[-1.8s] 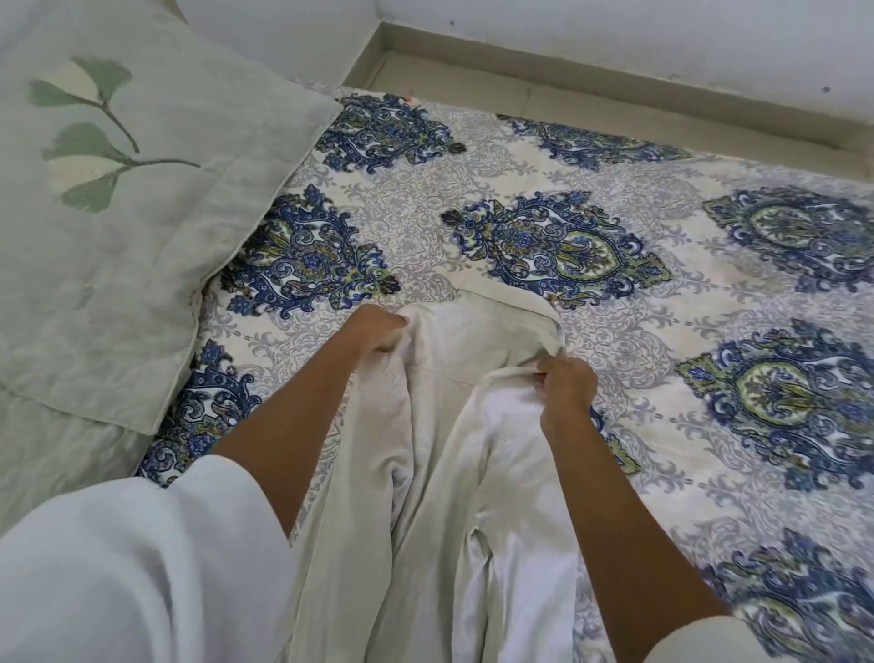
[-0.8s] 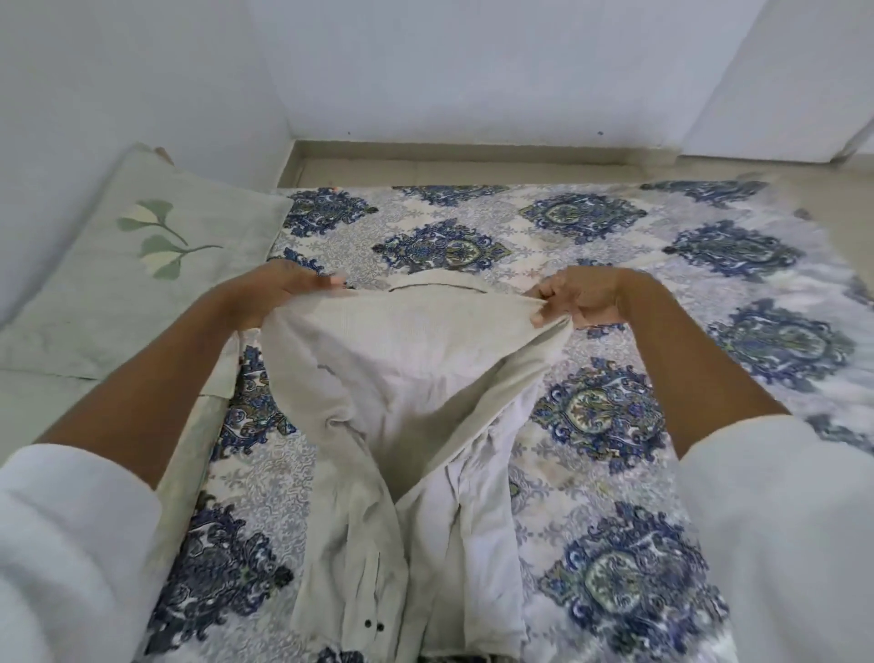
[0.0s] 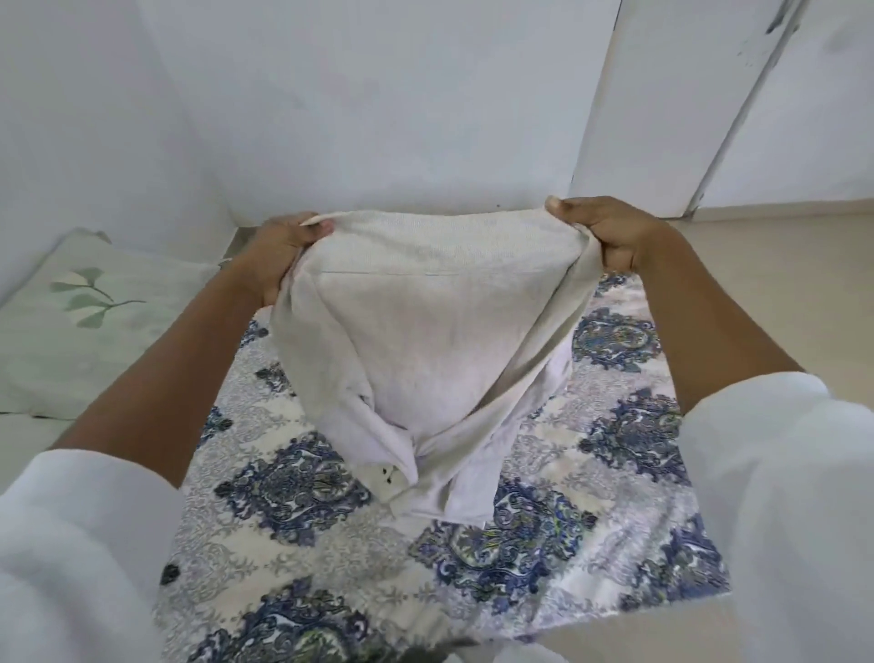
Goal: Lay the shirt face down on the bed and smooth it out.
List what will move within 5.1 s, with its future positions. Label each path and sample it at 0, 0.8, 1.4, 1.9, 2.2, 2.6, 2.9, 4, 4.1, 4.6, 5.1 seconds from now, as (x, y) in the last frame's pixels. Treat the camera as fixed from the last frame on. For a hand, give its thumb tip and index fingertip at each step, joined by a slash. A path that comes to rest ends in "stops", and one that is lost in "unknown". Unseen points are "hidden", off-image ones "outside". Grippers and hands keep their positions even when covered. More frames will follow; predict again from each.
off-white long-sleeved shirt: (430, 349) (453, 381) (432, 428) (452, 377) (444, 366) (431, 367) (425, 364) (427, 383) (425, 385) (421, 392) (421, 392)
left hand: (330, 231)/(338, 233) (319, 319)/(352, 301) (301, 291)/(319, 293) (332, 286)/(345, 287) (334, 269)/(335, 273) (343, 275)/(340, 268) (345, 274)/(340, 275) (368, 306)/(365, 310) (366, 306)/(363, 310) (416, 358)/(405, 350) (453, 399)/(443, 391)
right hand: (546, 212)/(534, 223) (617, 240)/(615, 238) (593, 291)/(567, 270) (582, 270)/(554, 270) (532, 263)/(532, 251) (506, 272)/(510, 267) (493, 264)/(497, 266) (459, 295)/(461, 298) (458, 294)/(460, 298) (447, 354)/(453, 348) (504, 386)/(502, 387)

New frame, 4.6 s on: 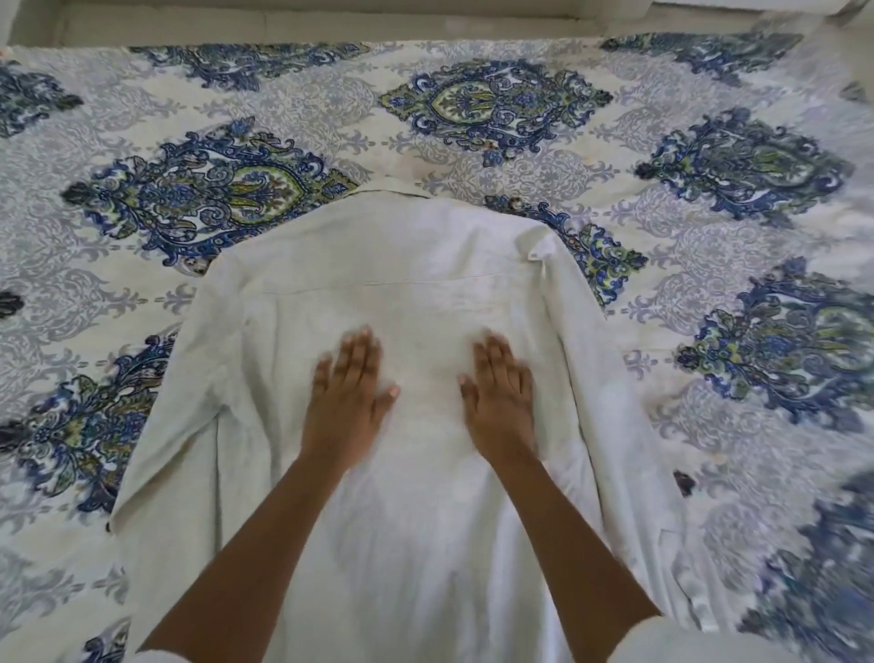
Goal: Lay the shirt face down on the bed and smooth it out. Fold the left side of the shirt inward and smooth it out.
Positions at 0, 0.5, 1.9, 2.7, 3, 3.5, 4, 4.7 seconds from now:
off-white long-sleeved shirt: (410, 424) (410, 424) (429, 459) (426, 464) (428, 491) (431, 519) (417, 498) (414, 494)
left hand: (394, 387)/(370, 349) (479, 515)/(454, 467) outside outside outside outside outside outside
right hand: (464, 377)/(475, 349) (613, 525)/(594, 497) outside outside outside outside outside outside

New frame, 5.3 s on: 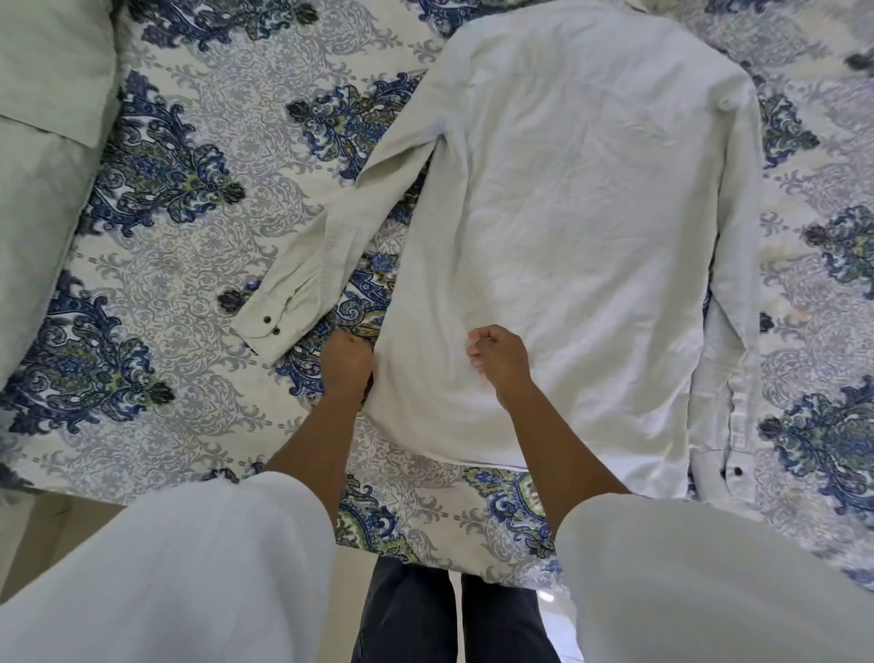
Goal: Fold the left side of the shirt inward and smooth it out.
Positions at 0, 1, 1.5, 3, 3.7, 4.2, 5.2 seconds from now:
off-white long-sleeved shirt: (571, 232) (569, 236) (570, 223) (561, 227) (574, 258) (573, 266) (561, 234)
left hand: (355, 340)/(362, 342) (386, 205)/(383, 210) (399, 166)/(390, 171) (464, 371)/(454, 329) (480, 462)/(484, 466) (485, 456)/(452, 459) (688, 300)/(696, 287)
right hand: (483, 346)/(468, 340) (507, 226)/(501, 216) (509, 201)/(501, 199) (539, 393)/(557, 362) (594, 471)/(584, 473) (600, 480)/(604, 493) (739, 353)/(750, 349)

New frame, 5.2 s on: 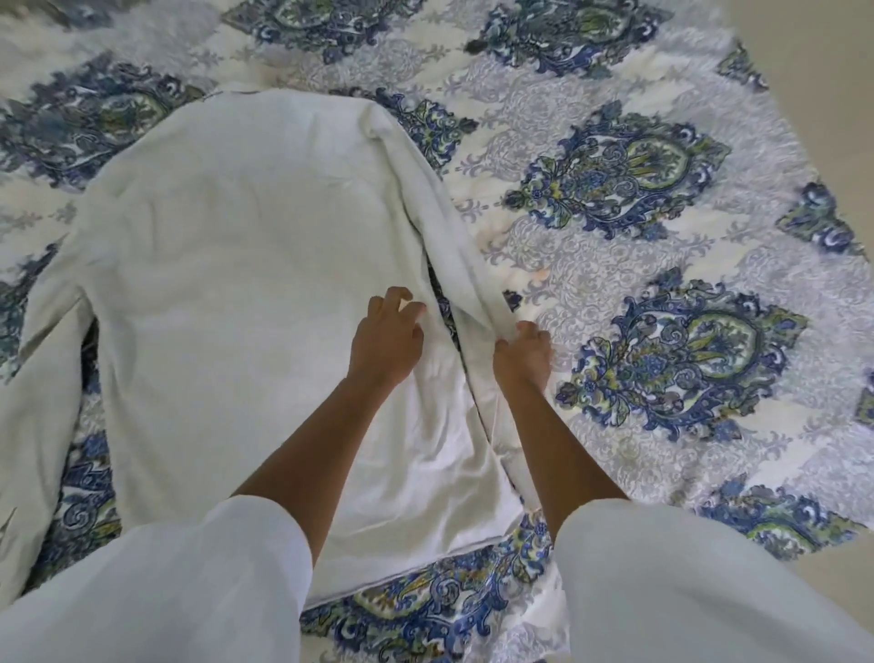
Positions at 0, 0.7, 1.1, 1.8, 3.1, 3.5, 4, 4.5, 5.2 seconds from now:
off-white long-sleeved shirt: (266, 321) (289, 300) (283, 300) (301, 276) (371, 207) (302, 252) (302, 252) (302, 252) (307, 264)
left hand: (409, 324)/(419, 305) (467, 281)/(465, 248) (462, 250)/(454, 224) (420, 149)/(414, 122) (616, 146)/(618, 125) (628, 164)/(620, 122) (500, 174)/(470, 151) (391, 171)/(361, 142) (317, 106)/(310, 96)
right hand: (503, 339)/(518, 326) (617, 243)/(610, 246) (602, 254)/(600, 255) (654, 150)/(667, 166) (728, 152)/(728, 146) (723, 109)/(734, 94) (552, 160)/(548, 141) (453, 171)/(446, 156) (473, 114)/(474, 95)

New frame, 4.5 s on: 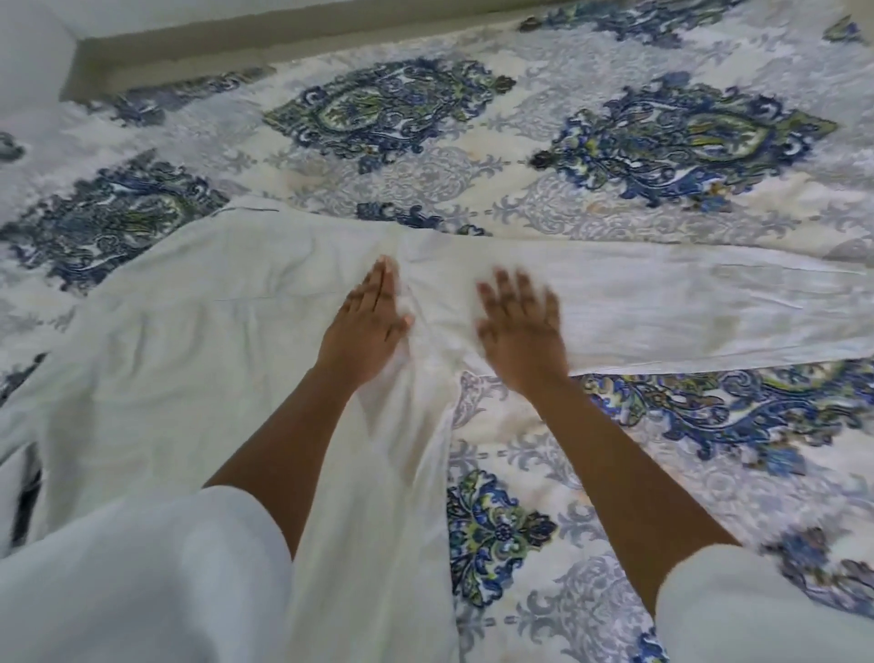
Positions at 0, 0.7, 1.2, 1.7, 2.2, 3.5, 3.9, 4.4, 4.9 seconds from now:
off-white long-sleeved shirt: (246, 437) (276, 435) (264, 437) (264, 437) (278, 438) (390, 400) (403, 392) (394, 352) (363, 394)
left hand: (408, 314)/(381, 270) (335, 229)/(332, 213) (413, 292)/(404, 254) (460, 301)/(448, 263) (473, 366)/(478, 360) (532, 379)/(555, 361) (569, 382)/(588, 366) (535, 245)/(531, 230) (443, 247)/(437, 250)
right hand: (486, 324)/(486, 293) (525, 250)/(530, 225) (562, 275)/(582, 239) (615, 300)/(629, 272) (692, 365)/(689, 366) (873, 340)/outside outside (819, 277)/(796, 257) (727, 266)/(733, 236)

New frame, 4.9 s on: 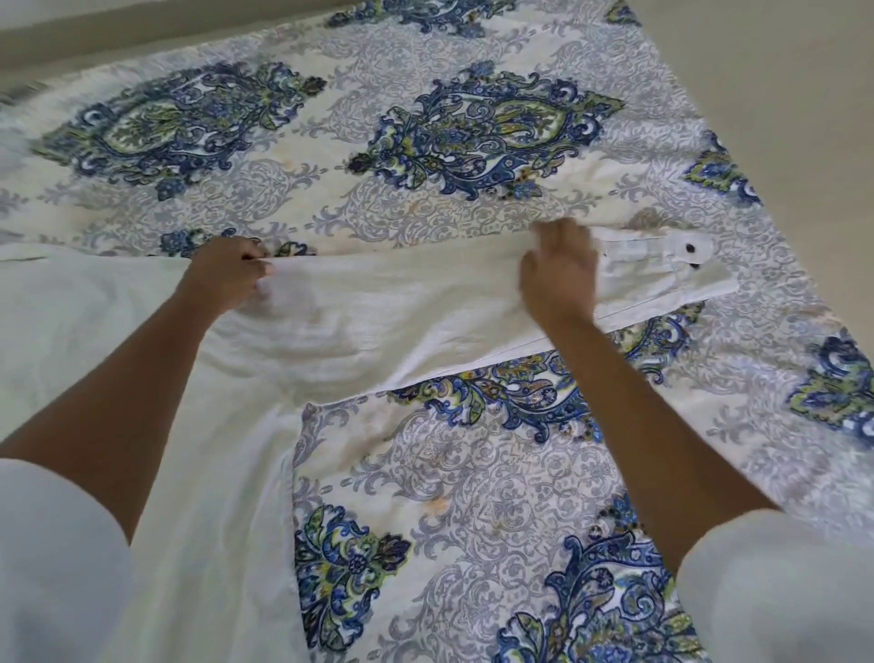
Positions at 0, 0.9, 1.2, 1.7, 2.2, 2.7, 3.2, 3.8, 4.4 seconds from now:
off-white long-sleeved shirt: (164, 458) (54, 524) (54, 524) (54, 524) (54, 524) (54, 524) (293, 360) (312, 356) (302, 355)
left hand: (267, 269)/(263, 273) (259, 333)/(239, 288) (183, 323)/(168, 280) (227, 324)/(214, 282) (419, 319)/(410, 269) (510, 301)/(493, 250) (576, 295)/(565, 244) (576, 296)/(564, 247) (574, 299)/(566, 253)
right hand: (536, 251)/(541, 220) (320, 328)/(323, 285) (360, 278)/(373, 236) (302, 292)/(311, 249) (465, 296)/(468, 256) (645, 272)/(651, 238) (704, 260)/(712, 261) (696, 257)/(701, 267) (621, 275)/(632, 239)

